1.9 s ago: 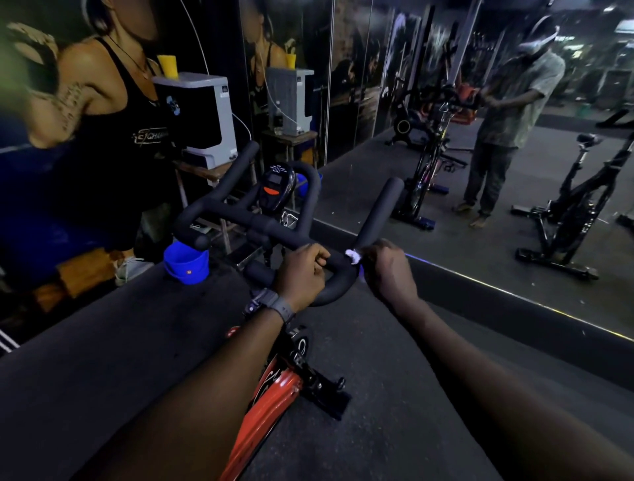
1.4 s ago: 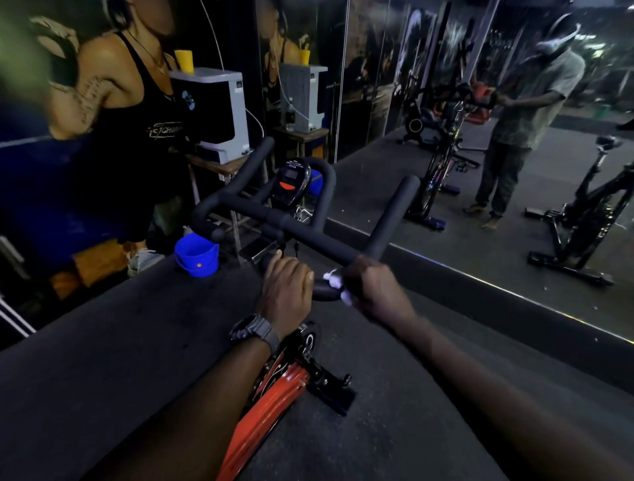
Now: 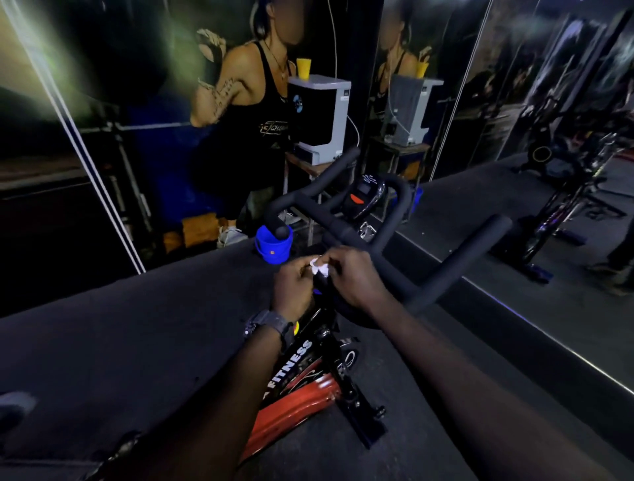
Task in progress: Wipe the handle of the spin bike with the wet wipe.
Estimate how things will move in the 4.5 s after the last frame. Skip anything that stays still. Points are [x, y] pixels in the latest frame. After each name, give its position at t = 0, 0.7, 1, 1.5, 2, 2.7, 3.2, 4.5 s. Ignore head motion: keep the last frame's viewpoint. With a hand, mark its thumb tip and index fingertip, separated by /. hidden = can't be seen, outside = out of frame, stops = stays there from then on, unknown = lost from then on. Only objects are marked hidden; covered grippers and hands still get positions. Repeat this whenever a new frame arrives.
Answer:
white wet wipe: [319, 268] [397, 297] [413, 292] [389, 280] [387, 214] [400, 224] [415, 204] [391, 171]
left hand: [309, 271]/[318, 261] [368, 290]/[366, 290] [400, 296]/[389, 269] [403, 294]/[364, 249] [390, 275]/[377, 237] [387, 234]/[388, 220] [388, 226]/[389, 219] [388, 240]/[381, 213]
right hand: [333, 276]/[321, 275] [406, 305]/[396, 298] [422, 296]/[417, 298] [404, 283]/[394, 278] [393, 215]/[395, 210] [400, 229]/[399, 232] [419, 207]/[412, 207] [398, 174]/[404, 172]

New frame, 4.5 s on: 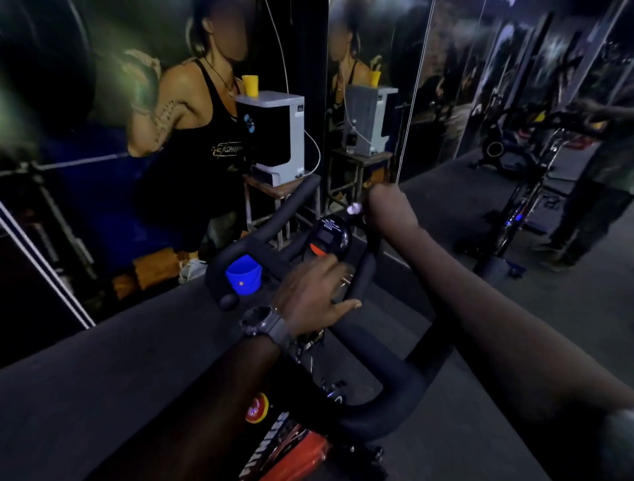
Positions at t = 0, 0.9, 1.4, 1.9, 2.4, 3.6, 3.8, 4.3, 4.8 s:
white wet wipe: [355, 209] hidden hidden hidden [274, 236] [278, 296] [281, 299] [303, 267] [333, 211]
left hand: [361, 304]/[349, 268] [294, 239]/[298, 240] [289, 253]/[289, 250] [279, 246]/[283, 246] [273, 246]/[284, 239] [285, 259]/[298, 243] [302, 246]/[315, 235] [305, 236]/[316, 237] [305, 239]/[316, 235]
right hand: [363, 213]/[371, 208] [342, 207]/[350, 199] [318, 213]/[322, 211] [281, 225]/[288, 223] [274, 240]/[283, 244] [281, 306]/[291, 289] [284, 302]/[291, 295] [308, 257]/[314, 244] [339, 204]/[347, 207]

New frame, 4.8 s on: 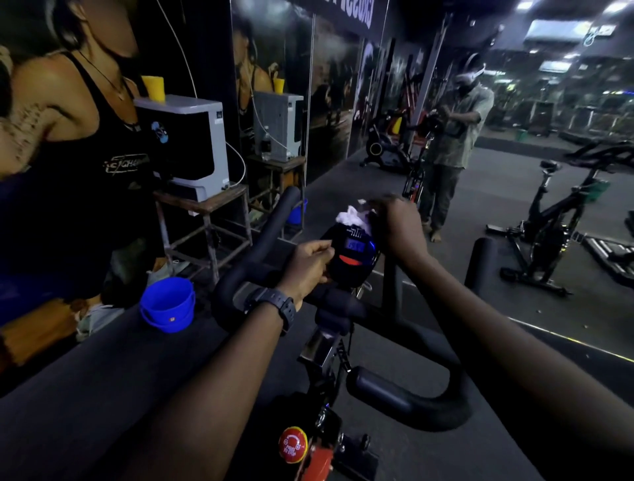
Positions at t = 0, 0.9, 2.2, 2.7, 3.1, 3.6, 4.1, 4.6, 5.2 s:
white wet wipe: [354, 218] [365, 220] [266, 266] [253, 270] [263, 239] [275, 199] [298, 206] [294, 202] [275, 222]
left hand: [331, 250]/[339, 244] [323, 252]/[331, 246] [232, 260]/[245, 251] [238, 264]/[246, 253] [241, 252]/[242, 235] [256, 240]/[259, 222] [266, 233]/[273, 216] [269, 231]/[272, 212] [277, 223]/[277, 219]
right hand: [365, 210]/[364, 212] [352, 217]/[355, 241] [249, 285]/[252, 267] [256, 265]/[258, 261] [260, 242]/[266, 240] [282, 193]/[287, 195] [295, 201]/[293, 206] [295, 198]/[290, 205] [274, 219]/[277, 227]

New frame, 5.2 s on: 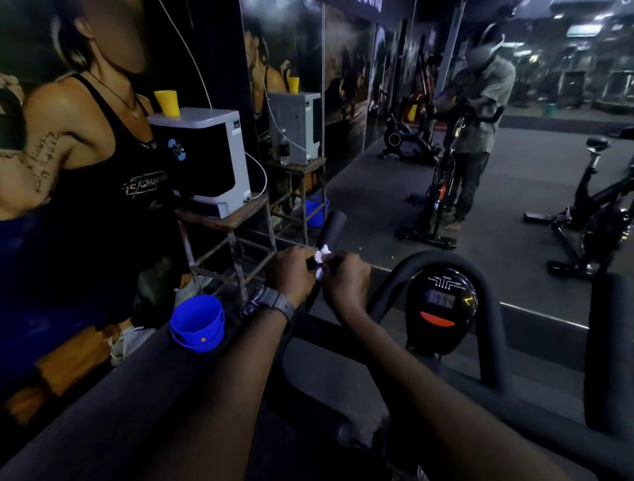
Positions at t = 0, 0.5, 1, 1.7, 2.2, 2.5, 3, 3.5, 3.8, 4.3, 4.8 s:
white wet wipe: [321, 260] hidden hidden [294, 460] [390, 435] [394, 448] [379, 437] hidden hidden hidden hidden
left hand: [325, 264]/[324, 258] [313, 272]/[315, 251] [286, 308]/[288, 300] [258, 369]/[262, 352] [356, 425]/[351, 424] [398, 459]/[388, 444] outside/[360, 442] unknown
right hand: [320, 257]/[323, 265] [317, 286]/[326, 286] [322, 262]/[326, 256] [304, 425]/[292, 440] [410, 430]/[404, 417] [411, 424]/[395, 408] [401, 410]/[389, 392] unknown

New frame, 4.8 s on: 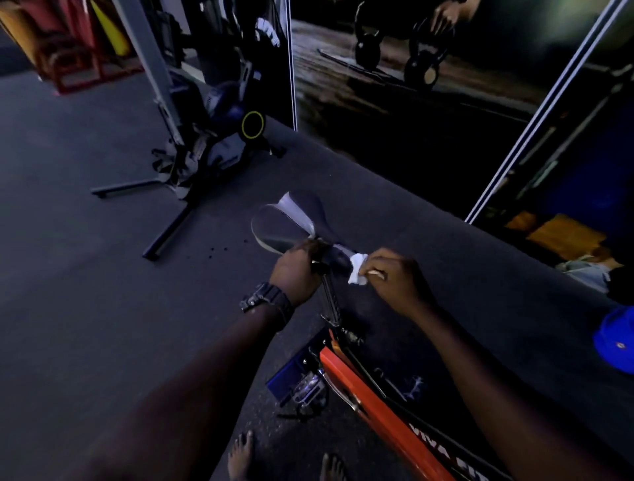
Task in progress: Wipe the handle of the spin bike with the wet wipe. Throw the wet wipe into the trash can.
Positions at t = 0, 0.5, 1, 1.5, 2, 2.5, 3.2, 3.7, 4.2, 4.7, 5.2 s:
white wet wipe: [358, 269] [344, 260] [315, 235] [289, 216] [285, 199] [269, 199] outside outside outside outside outside
left hand: [316, 266]/[328, 242] [315, 255]/[316, 251] [292, 240]/[282, 231] [280, 227]/[270, 211] [279, 229]/[270, 216] [257, 196]/[253, 195] outside unknown
right hand: [369, 264]/[365, 272] [349, 263]/[341, 259] [317, 233]/[314, 234] [289, 222]/[281, 210] [293, 209]/[282, 206] [265, 186]/[264, 187] outside outside outside outside outside

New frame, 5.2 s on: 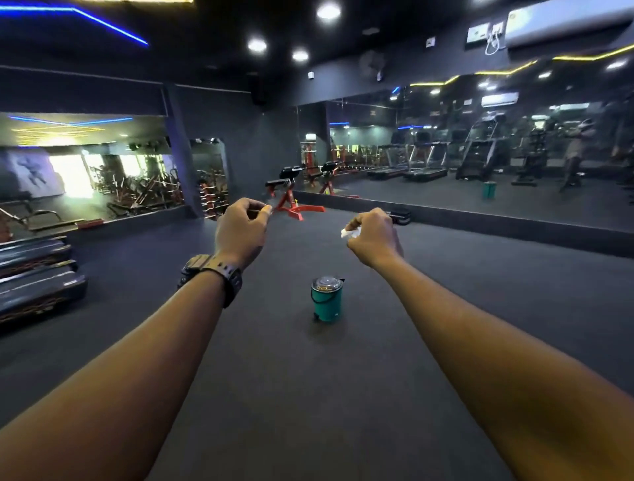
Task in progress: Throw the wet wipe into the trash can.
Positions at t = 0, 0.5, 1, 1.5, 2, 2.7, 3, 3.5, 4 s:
white wet wipe: [350, 233] [310, 221] [309, 225] [312, 228] [315, 226] [323, 232] [321, 229] [321, 234] [323, 228]
left hand: [269, 204]/[270, 210] [263, 202]/[262, 204] [282, 205]/[281, 208] [291, 210]/[291, 212] [306, 209]/[305, 210] [319, 212]/[319, 214] [317, 210]/[318, 211] [317, 216]/[317, 217] [317, 210]/[318, 212]
right hand: [349, 237]/[346, 232] [307, 221]/[307, 221] [309, 225]/[308, 225] [310, 228]/[310, 228] [314, 227]/[314, 227] [321, 233]/[322, 232] [320, 230]/[320, 229] [319, 234]/[320, 234] [321, 229]/[322, 229]

